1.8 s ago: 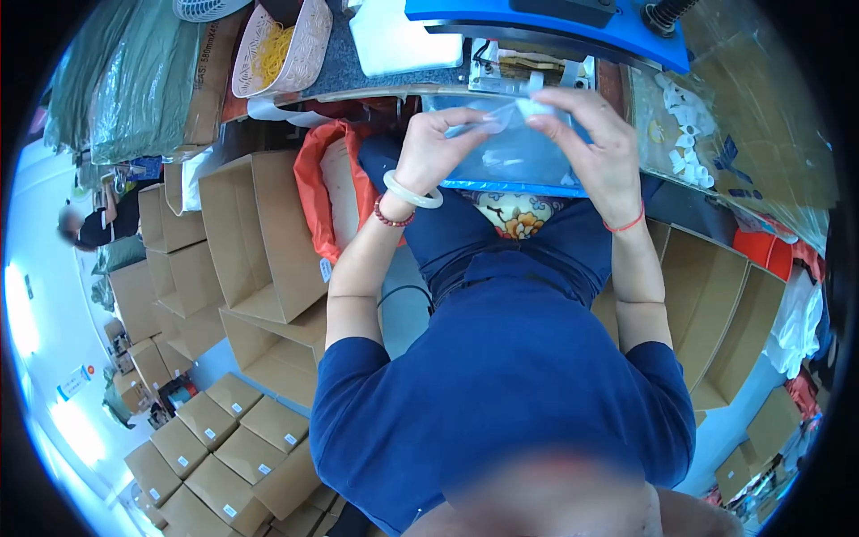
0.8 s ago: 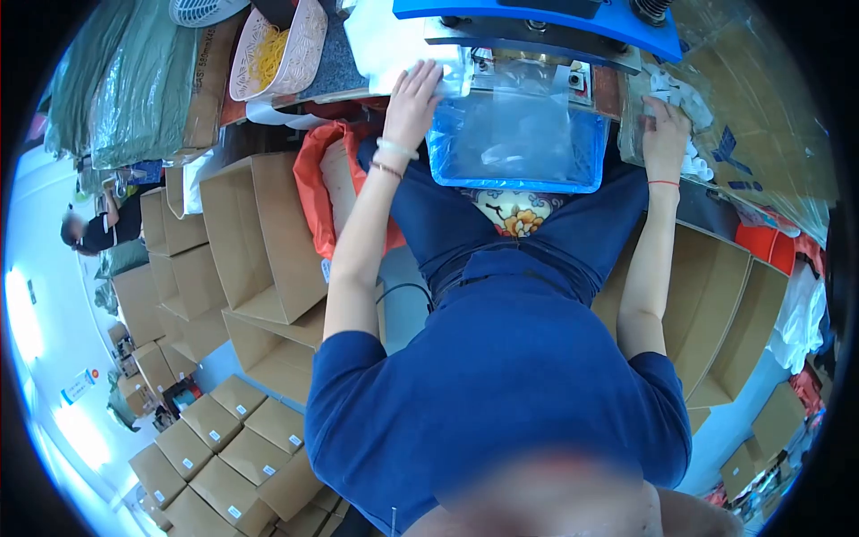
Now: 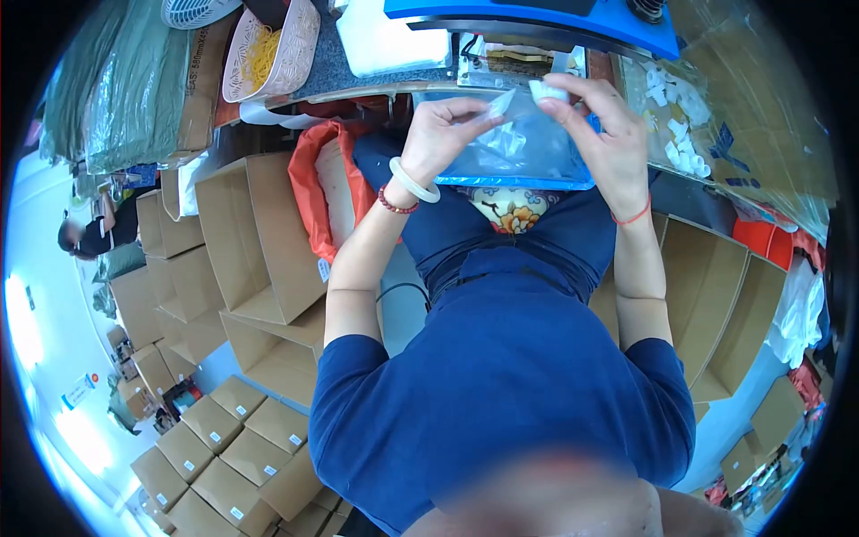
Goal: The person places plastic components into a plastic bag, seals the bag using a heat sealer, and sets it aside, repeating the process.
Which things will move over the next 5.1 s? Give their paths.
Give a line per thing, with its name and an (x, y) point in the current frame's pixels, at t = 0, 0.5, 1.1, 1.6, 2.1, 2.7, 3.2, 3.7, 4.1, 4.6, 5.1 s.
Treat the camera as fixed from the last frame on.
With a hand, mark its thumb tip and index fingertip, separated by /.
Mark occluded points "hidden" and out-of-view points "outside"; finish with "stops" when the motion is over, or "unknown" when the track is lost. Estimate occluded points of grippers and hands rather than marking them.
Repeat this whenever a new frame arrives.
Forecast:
clear plastic bag: (507, 124) (527, 117) (524, 112) hidden hidden hidden hidden hidden hidden hidden hidden
white plastic spout: (546, 93) (528, 58) hidden hidden hidden hidden hidden hidden hidden hidden hidden
clear plastic bag: hidden hidden (408, 81) (500, 132) (527, 113) (522, 116) hidden hidden hidden hidden hidden
white plastic spout: hidden hidden (659, 100) (525, 108) hidden hidden hidden hidden hidden hidden hidden
clear plastic bag: hidden hidden hidden hidden hidden (419, 86) (524, 152) (523, 112) (523, 112) hidden hidden
white plastic spout: hidden hidden hidden hidden hidden (575, 109) (534, 119) hidden hidden hidden hidden
clear plastic bag: hidden hidden hidden hidden hidden hidden hidden hidden (405, 79) (513, 147) (522, 138)
white plastic spout: hidden hidden hidden hidden hidden hidden hidden hidden (599, 104) (533, 132) (542, 109)
left hand: (496, 121)/(496, 113) (519, 100)/(530, 98) (424, 91)/(424, 78) (486, 122)/(487, 112) (514, 79)/(525, 80) (425, 95)/(421, 90) (503, 152)/(510, 155) (481, 75)/(475, 74) (411, 93)/(413, 82) (493, 142)/(496, 136) (505, 131)/(506, 127)
right hand: (550, 108)/(552, 80) (622, 80)/(626, 63) (656, 100)/(661, 83) (539, 122)/(536, 95) (636, 85)/(640, 74) (579, 120)/(581, 103) (539, 125)/(535, 108) (638, 80)/(639, 65) (598, 116)/(600, 93) (540, 138)/(535, 119) (550, 103)/(546, 90)

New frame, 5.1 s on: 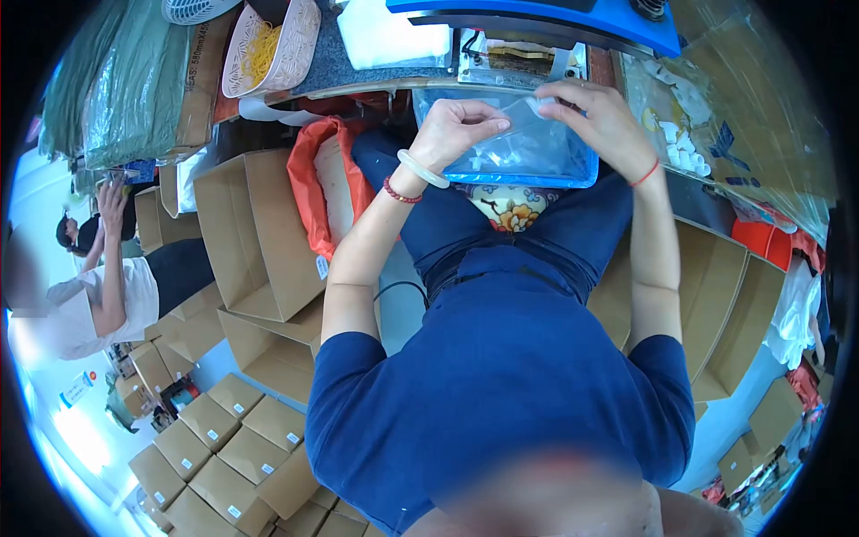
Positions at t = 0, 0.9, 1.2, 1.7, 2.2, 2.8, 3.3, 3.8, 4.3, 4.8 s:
clear plastic bag: (521, 134) (522, 107) (522, 107) hidden hidden hidden hidden hidden hidden hidden
clear plastic bag: hidden (409, 58) (407, 70) (411, 66) (408, 76) (508, 121) (521, 152) (519, 104) (519, 104) hidden
white plastic spout: hidden hidden hidden hidden hidden (564, 116) (539, 112) hidden hidden hidden
clear plastic bag: hidden hidden hidden hidden hidden hidden hidden hidden (428, 87) (518, 144)
left hand: (504, 127)/(505, 123) (440, 82)/(428, 49) (420, 77)/(427, 62) (424, 73)/(427, 63) (427, 79)/(427, 69) (487, 121)/(484, 113) (508, 144)/(518, 145) (484, 77)/(484, 76) (432, 97)/(429, 88) (505, 140)/(514, 139)
right hand: (549, 98)/(546, 85) (654, 103)/(657, 88) (652, 89)/(669, 80) (648, 93)/(652, 86) (641, 129)/(636, 113) (570, 129)/(569, 107) (542, 127)/(536, 109) (633, 77)/(634, 68) (543, 134)/(543, 112) (538, 122)/(533, 106)

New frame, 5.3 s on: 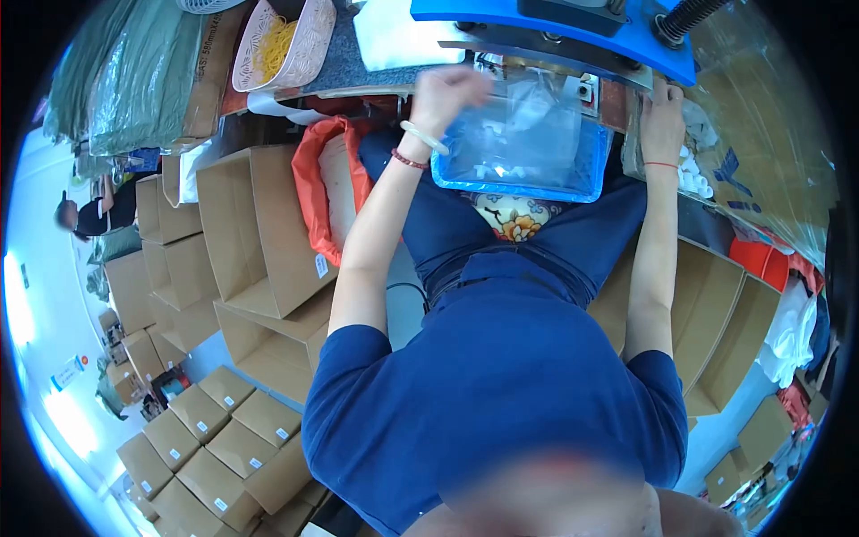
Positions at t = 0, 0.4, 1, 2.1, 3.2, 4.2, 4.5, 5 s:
clear plastic bag: hidden (421, 87) (533, 162) (534, 96) hidden hidden hidden hidden
white plastic spout: hidden (607, 125) (547, 129) hidden hidden hidden hidden hidden
clear plastic bag: hidden hidden hidden (488, 118) (536, 118) hidden hidden hidden
clear plastic bag: hidden hidden hidden hidden (430, 66) (540, 123) stops
white plastic spout: hidden hidden hidden hidden (665, 121) (540, 66) hidden hidden
left hand: (487, 82)/(488, 82) (440, 100)/(439, 90) (519, 157)/(526, 160) (477, 123)/(472, 111) (449, 94)/(447, 72) (525, 93)/(536, 93) (474, 72)/(456, 57) (457, 107)/(453, 94)
right hand: (644, 91)/(648, 83) (611, 136)/(613, 118) (551, 134)/(547, 118) (549, 141)/(550, 119) (660, 118)/(668, 109) (634, 105)/(634, 91) (647, 116)/(642, 95) (560, 145)/(562, 128)

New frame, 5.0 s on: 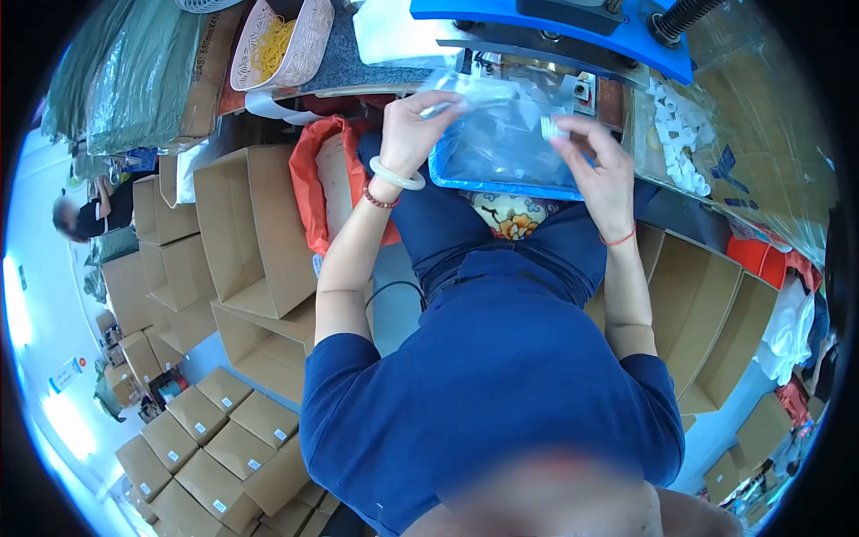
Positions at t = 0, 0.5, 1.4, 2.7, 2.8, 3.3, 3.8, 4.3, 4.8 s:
clear plastic bag: (470, 99) (526, 144) (536, 123) hidden hidden hidden hidden hidden hidden
white plastic spout: (553, 128) (561, 105) hidden hidden hidden hidden hidden hidden hidden
clear plastic bag: hidden hidden hidden hidden hidden (416, 77) (519, 149) (537, 123) (533, 122)
white plastic spout: hidden hidden hidden hidden hidden (657, 120) (545, 121) hidden hidden
left hand: (456, 105)/(451, 93) (521, 146)/(523, 146) (516, 84)/(526, 85) (528, 98)/(538, 99) (529, 94)/(539, 97) (427, 96)/(432, 82) (502, 145)/(504, 137) (524, 97)/(533, 98) (430, 95)/(430, 82)
right hand: (559, 142)/(560, 126) (567, 116)/(565, 98) (652, 122)/(652, 109) (640, 100)/(641, 89) (645, 106)/(645, 93) (652, 120)/(655, 103) (553, 129)/(554, 104) (642, 118)/(644, 106) (638, 125)/(639, 110)

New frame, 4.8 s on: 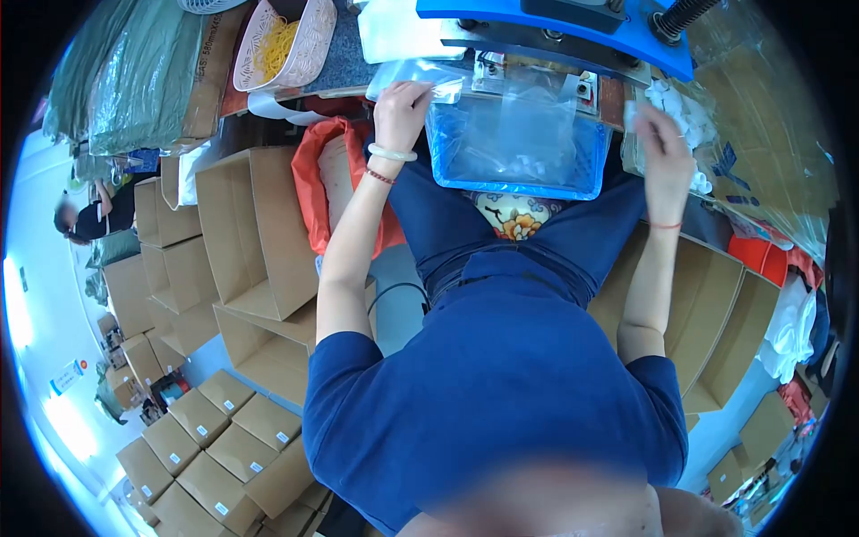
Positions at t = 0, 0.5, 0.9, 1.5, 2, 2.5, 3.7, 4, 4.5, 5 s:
clear plastic bag: (419, 82) (523, 153) (540, 119) (535, 121) hidden hidden hidden hidden hidden hidden
white plastic spout: (634, 115) (550, 128) hidden hidden hidden hidden hidden hidden hidden hidden
clear plastic bag: hidden hidden hidden hidden (414, 74) (523, 145) (537, 120) (537, 120) hidden hidden
white plastic spout: hidden hidden hidden hidden (656, 120) (552, 125) (537, 113) (534, 111) hidden hidden
clear plastic bag: hidden hidden hidden hidden hidden hidden (421, 71) (489, 98) (534, 151) (541, 121)
white plastic spout: hidden hidden hidden hidden hidden hidden hidden (630, 132) (555, 120) hidden
left hand: (434, 94)/(434, 82) (506, 149)/(505, 142) (531, 93)/(540, 95) (446, 54)/(426, 24) (440, 86)/(440, 75) (511, 135)/(512, 127) (440, 81)/(441, 72) (477, 109)/(472, 97) (518, 141)/(521, 136) (522, 88)/(531, 90)
right hand: (640, 123)/(641, 109) (560, 138)/(557, 118) (653, 129)/(659, 120) (643, 110)/(658, 109) (648, 118)/(655, 107) (556, 138)/(558, 114) (662, 118)/(668, 102) (640, 125)/(641, 113) (569, 119)/(559, 102) (646, 109)/(639, 90)

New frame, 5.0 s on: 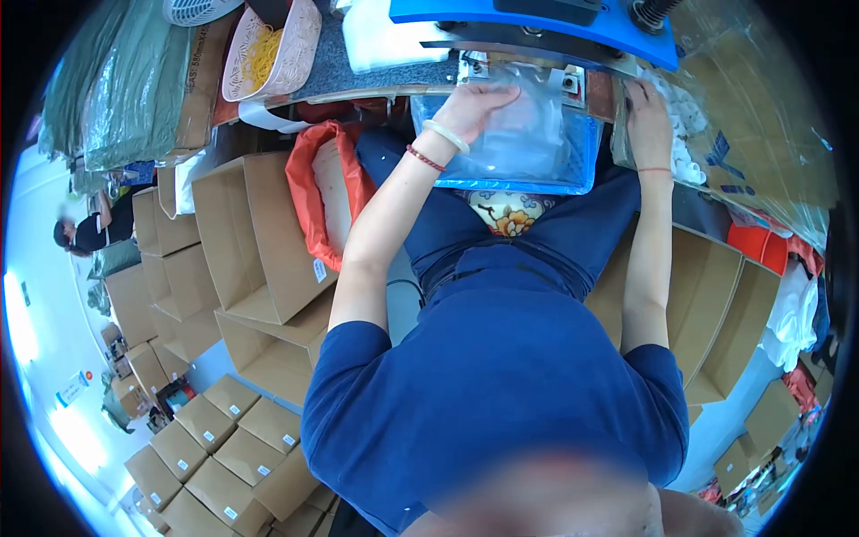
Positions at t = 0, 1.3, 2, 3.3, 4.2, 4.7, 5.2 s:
clear plastic bag: hidden hidden (410, 77) (506, 133) (525, 115) (525, 115) hidden
clear plastic bag: hidden hidden hidden hidden hidden (405, 76) (492, 124)
left hand: (506, 86)/(516, 87) (515, 94)/(525, 96) (423, 86)/(426, 74) (504, 130)/(497, 126) (452, 61)/(455, 61) (421, 86)/(424, 75) (479, 120)/(478, 112)
right hand: (635, 101)/(627, 82) (642, 99)/(646, 98) (642, 99)/(646, 89) (558, 113)/(561, 87) (636, 112)/(638, 95) (643, 124)/(633, 101) (555, 125)/(560, 96)

